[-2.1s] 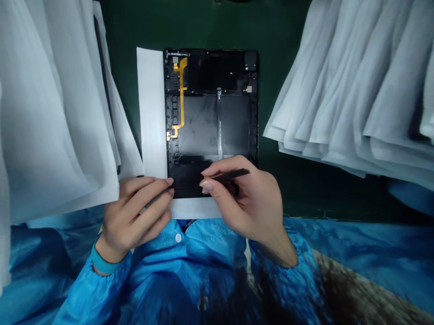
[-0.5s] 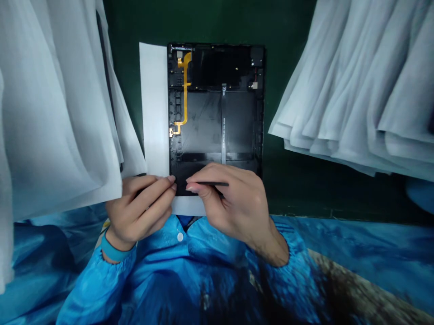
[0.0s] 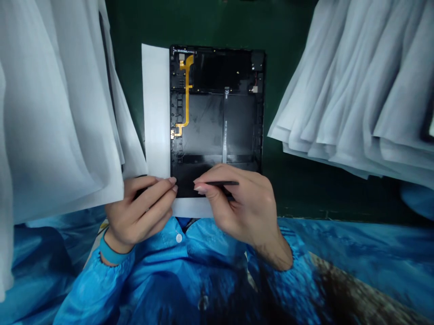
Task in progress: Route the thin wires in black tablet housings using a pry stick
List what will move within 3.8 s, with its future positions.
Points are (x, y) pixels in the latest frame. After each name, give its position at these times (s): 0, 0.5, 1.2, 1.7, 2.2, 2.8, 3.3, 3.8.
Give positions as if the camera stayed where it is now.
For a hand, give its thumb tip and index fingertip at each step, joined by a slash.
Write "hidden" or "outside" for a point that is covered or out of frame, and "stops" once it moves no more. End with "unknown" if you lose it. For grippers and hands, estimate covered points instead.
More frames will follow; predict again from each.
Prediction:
black pry stick: (220, 183) (230, 182) (240, 180) (237, 208) (207, 232) (288, 224) (268, 227) (269, 225)
left hand: (170, 200)/(176, 193) (168, 199)/(179, 192) (167, 198)/(186, 184) (181, 203)/(198, 188) (187, 202)/(201, 186) (198, 204)/(219, 187) (216, 205)/(234, 192) (217, 205)/(233, 190)
right hand: (201, 181)/(195, 190) (209, 181)/(206, 188) (219, 179)/(215, 188) (216, 197)/(207, 197) (202, 213)/(197, 209) (258, 208)/(260, 201) (244, 207)/(244, 200) (248, 206)/(244, 200)

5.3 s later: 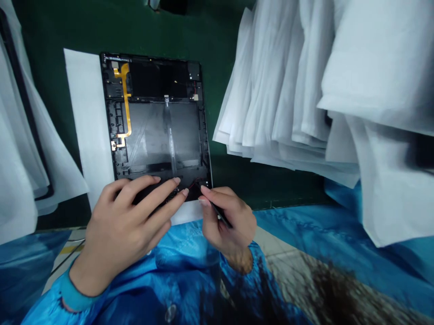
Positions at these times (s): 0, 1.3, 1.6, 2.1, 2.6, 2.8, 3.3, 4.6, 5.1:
black pry stick: (218, 211) (227, 205) (229, 205) (230, 209) (225, 211) (226, 208) (234, 210) (218, 213) (218, 212)
left hand: (168, 208)/(185, 191) (173, 205)/(190, 186) (176, 205)/(192, 185) (176, 204)/(193, 183) (176, 205)/(193, 183) (176, 204)/(192, 183) (171, 209)/(187, 191) (169, 207)/(182, 196) (170, 207)/(182, 197)
right hand: (203, 199)/(199, 192) (208, 194)/(207, 184) (212, 192)/(209, 183) (211, 196)/(208, 187) (206, 196)/(202, 190) (208, 196)/(204, 190) (215, 200)/(209, 193) (198, 204)/(192, 203) (197, 203)/(194, 202)

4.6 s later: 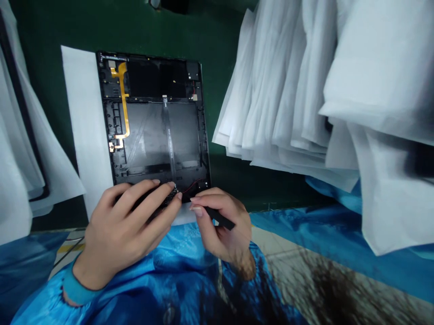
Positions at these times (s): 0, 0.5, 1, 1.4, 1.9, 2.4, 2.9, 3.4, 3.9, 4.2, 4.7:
black pry stick: (216, 216) (217, 215) (217, 213) (217, 213) (217, 213) (217, 213) (214, 214) (217, 194) (222, 188) (228, 182) (231, 179)
right hand: (196, 206)/(191, 205) (196, 205)/(192, 204) (195, 205)/(191, 205) (194, 205)/(191, 204) (195, 205)/(191, 203) (195, 206)/(189, 203) (192, 203)/(185, 203) (195, 194)/(191, 197) (200, 186)/(199, 197) (203, 182)/(204, 192) (208, 178)/(210, 185)

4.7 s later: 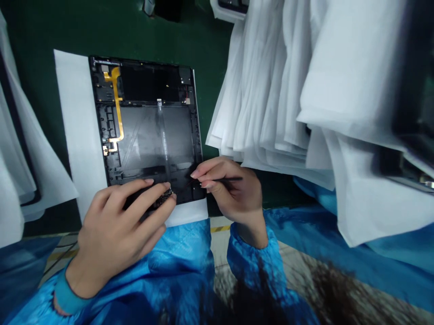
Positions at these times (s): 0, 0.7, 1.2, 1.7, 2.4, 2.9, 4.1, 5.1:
left hand: (163, 212)/(174, 198) (163, 211)/(182, 192) (165, 213)/(183, 192) (160, 212)/(182, 193) (168, 210)/(186, 190) (169, 208)/(188, 187) stops
right hand: (202, 179)/(203, 186) (198, 183)/(196, 189) (199, 178)/(198, 187) (204, 175)/(201, 184) (209, 172)/(204, 182) (207, 174)/(202, 183) (210, 175)/(206, 187) (213, 172)/(205, 182)

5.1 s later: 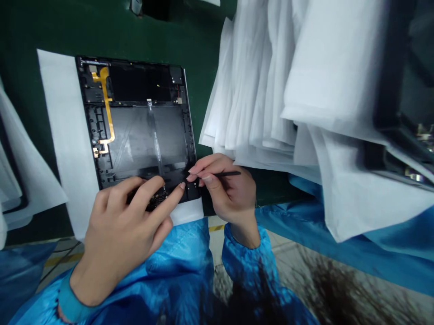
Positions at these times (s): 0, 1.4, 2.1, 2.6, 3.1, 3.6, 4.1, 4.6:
black pry stick: (220, 174) (222, 174) (219, 176) (217, 177) (215, 184) (220, 185) (205, 192) (202, 193)
left hand: (164, 208)/(180, 186) (163, 207)/(180, 187) (162, 210)/(178, 192) (162, 209)/(176, 194) (162, 211)/(176, 194) (154, 218)/(165, 207) (157, 211)/(167, 202) (155, 213)/(168, 202)
right hand: (205, 171)/(197, 182) (205, 172)/(198, 183) (198, 175)/(195, 183) (197, 176)/(193, 187) (194, 179)/(190, 191) (195, 184)/(190, 189) (185, 196)/(179, 196) (183, 196)/(176, 199)

